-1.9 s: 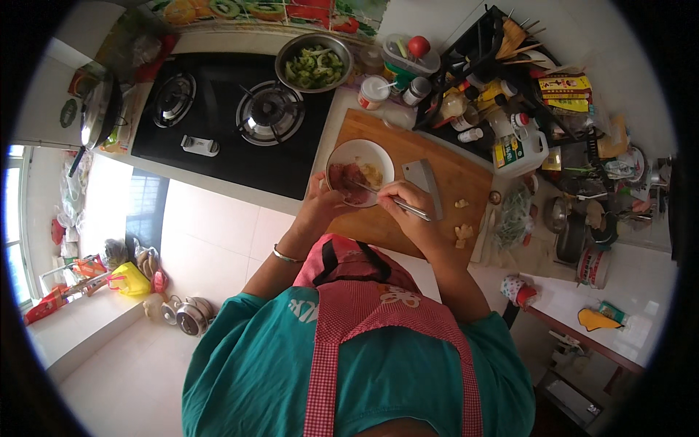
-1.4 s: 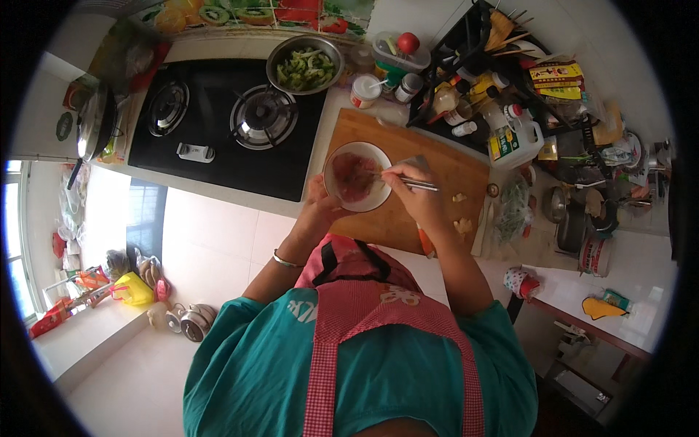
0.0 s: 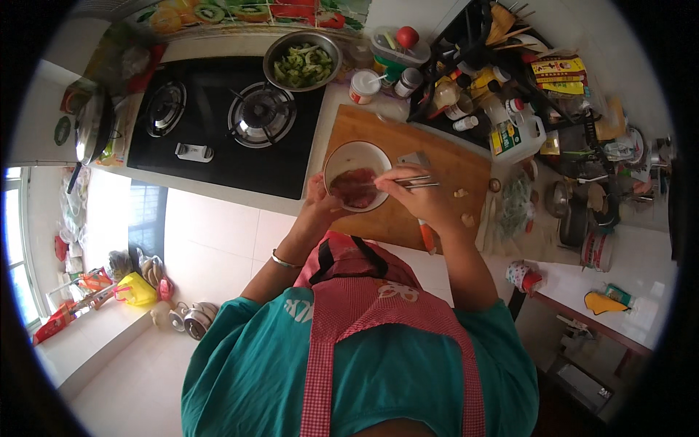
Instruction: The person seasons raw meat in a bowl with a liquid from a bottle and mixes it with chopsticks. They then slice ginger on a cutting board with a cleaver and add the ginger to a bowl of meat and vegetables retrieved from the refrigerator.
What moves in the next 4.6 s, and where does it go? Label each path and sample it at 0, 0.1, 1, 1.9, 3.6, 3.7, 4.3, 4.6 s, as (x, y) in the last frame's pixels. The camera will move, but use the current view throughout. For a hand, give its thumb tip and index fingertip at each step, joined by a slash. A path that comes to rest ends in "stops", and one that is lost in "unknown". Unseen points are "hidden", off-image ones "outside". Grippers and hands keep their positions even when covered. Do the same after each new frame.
pair of metal chopsticks: (400, 182) (402, 172) (397, 179) (398, 167) (406, 163) (404, 158) (409, 157) (411, 157)
left hand: (342, 199)/(335, 172) (342, 199)/(335, 171) (343, 193)/(336, 168) (342, 194)/(335, 166) (357, 193)/(354, 158) (356, 188)/(352, 157) (351, 194)/(352, 162) (349, 188)/(342, 161)
right hand: (386, 181)/(387, 179) (388, 176)/(389, 175) (384, 171)/(384, 170) (385, 169)/(386, 170) (397, 160)/(398, 162) (398, 155)/(398, 157) stops

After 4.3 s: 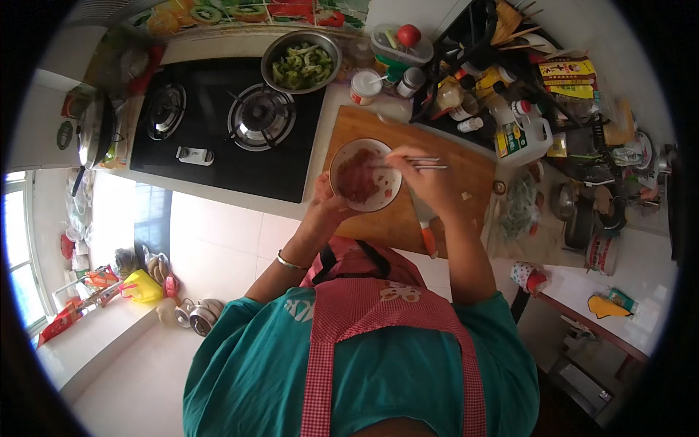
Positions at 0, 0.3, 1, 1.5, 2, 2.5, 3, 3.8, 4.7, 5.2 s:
pair of metal chopsticks: (407, 164) (410, 164) (422, 155) (424, 190) (421, 175) (413, 182) (411, 191) (417, 191) (417, 185) (393, 190)
left hand: (349, 200)/(350, 167) (347, 194)/(341, 166) (346, 191)/(336, 166) (343, 194)/(331, 168) (348, 199)/(344, 171) (350, 208)/(345, 173) (349, 210)/(348, 173) (343, 204)/(340, 169) (347, 209)/(346, 175) (349, 209)/(353, 173)
right hand: (393, 161)/(395, 161) (391, 160)/(392, 162) (415, 151)/(416, 156) (416, 184)/(415, 188) (412, 173)/(412, 172) (396, 183)/(397, 180) (398, 188)/(398, 186) (406, 187)/(406, 186) (398, 189)/(401, 187) (381, 193)/(381, 189)

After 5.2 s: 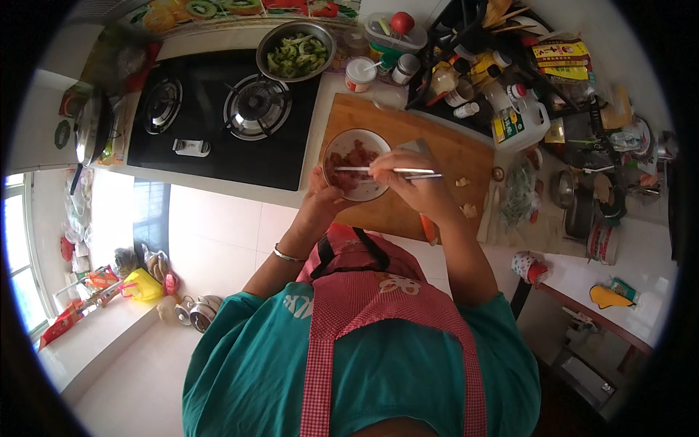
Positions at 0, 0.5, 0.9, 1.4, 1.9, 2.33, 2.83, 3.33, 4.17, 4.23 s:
pair of metal chopsticks: (390, 170) (412, 173) (422, 161) (392, 172) (398, 173) (421, 156) (413, 157) (405, 166) (411, 173) (410, 176)
left hand: (346, 192)/(350, 158) (344, 192)/(346, 156) (339, 191)/(336, 159) (341, 191)/(343, 156) (338, 187)/(340, 156) (336, 190)/(332, 162) (338, 191)/(335, 161) stops
right hand: (378, 174)/(378, 170) (396, 170)/(398, 168) (406, 159)/(406, 159) (386, 163)/(386, 162) (381, 166)/(385, 164) (399, 155)/(402, 156) (399, 153)/(398, 154) (391, 163)/(391, 165) (401, 164)/(402, 165) (397, 167)/(397, 169)

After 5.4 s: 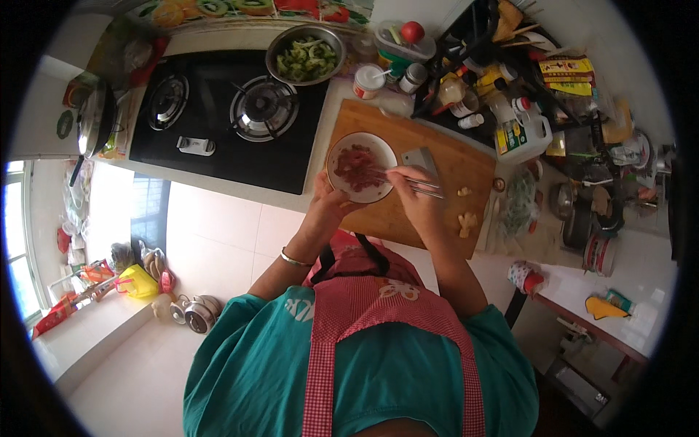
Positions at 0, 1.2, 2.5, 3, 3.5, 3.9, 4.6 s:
white bowl of raw meat: (362, 167) (354, 164) (352, 164) (352, 163) (352, 148) (350, 126) (352, 124)
pair of metal chopsticks: (404, 179) (412, 170) (392, 186) (395, 170) (399, 160) (400, 128) (400, 128)
cleaver with orange handle: (423, 188) (423, 188) (423, 188) (423, 188) (423, 188) (423, 188) (435, 206)
left hand: (348, 193)/(342, 166) (341, 191)/(340, 165) (340, 190)/(337, 164) (338, 188)/(331, 164) (330, 170)/(336, 152) (331, 148)/(333, 130) (353, 175)/(354, 170)
right hand: (394, 174)/(394, 173) (402, 165)/(403, 163) (383, 182)/(384, 181) (387, 168)/(387, 168) (389, 150)/(385, 156) (368, 179)/(371, 175) (434, 252)/(443, 236)

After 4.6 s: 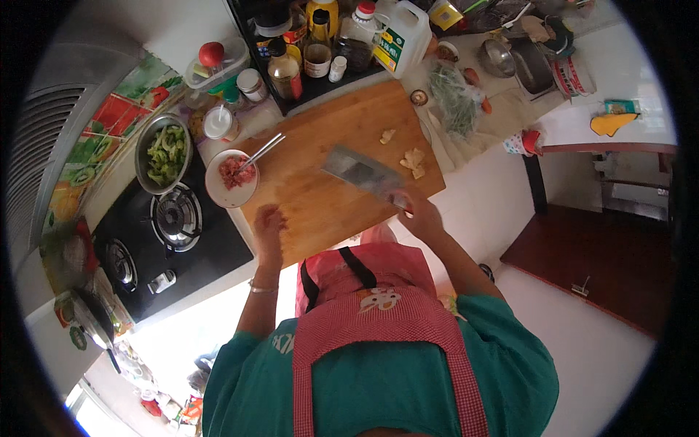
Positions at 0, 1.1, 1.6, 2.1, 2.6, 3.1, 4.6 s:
cleaver with orange handle: (365, 175) (391, 183) (390, 196) (383, 193) (356, 182) (381, 192) (361, 178)
small piece of ginger: (387, 137) (361, 192) (359, 192) (357, 191) (354, 190) (356, 193) (356, 184)
left hand: (276, 210)/(275, 203) (358, 191)/(353, 187) stops
right hand: (400, 211)/(398, 191) (423, 208)/(414, 194) (420, 220)/(410, 203) (416, 218)/(406, 199) (393, 206)/(398, 207) (415, 216)/(410, 208) (393, 202)/(399, 206)

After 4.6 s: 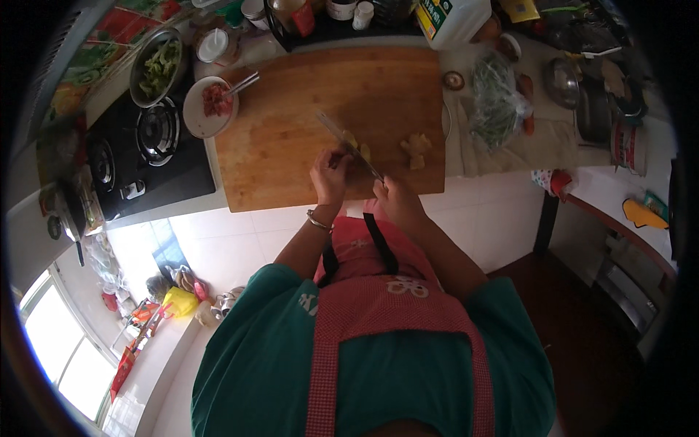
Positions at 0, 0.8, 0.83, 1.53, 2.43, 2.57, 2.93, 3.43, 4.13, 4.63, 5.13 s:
cleaver with orange handle: (349, 146) (361, 155) (361, 155) (382, 134) (374, 163) (374, 160) (386, 158) (423, 149) (379, 153) (357, 164) (361, 170)
small piece of ginger: (347, 150) (346, 153) (345, 152) (354, 151) (359, 151) (358, 151) (361, 151) (358, 140) stops
large knobby piece of ginger: (416, 150) (416, 150) (416, 150) (416, 150) (416, 150) (416, 150) (416, 150) (416, 150) (328, 155) (339, 160) (341, 159)
left hand: (346, 159)/(344, 154) (349, 159)/(346, 157) (349, 159)/(346, 158) (351, 157)/(346, 153) (347, 153)/(344, 147) (347, 155)/(344, 148) (343, 154)/(343, 147) (387, 149)/(399, 136) (325, 157)/(313, 143) (338, 171)/(341, 148) (336, 171)/(339, 148)
right hand: (378, 185)/(385, 191) (388, 196)/(393, 201) (388, 195)/(393, 201) (406, 187)/(411, 193) (401, 207)/(397, 190) (401, 206)/(398, 193) (410, 205)/(407, 191) (437, 202)/(434, 188) (405, 197)/(403, 178) (390, 206)/(389, 185) (394, 211)/(394, 196)

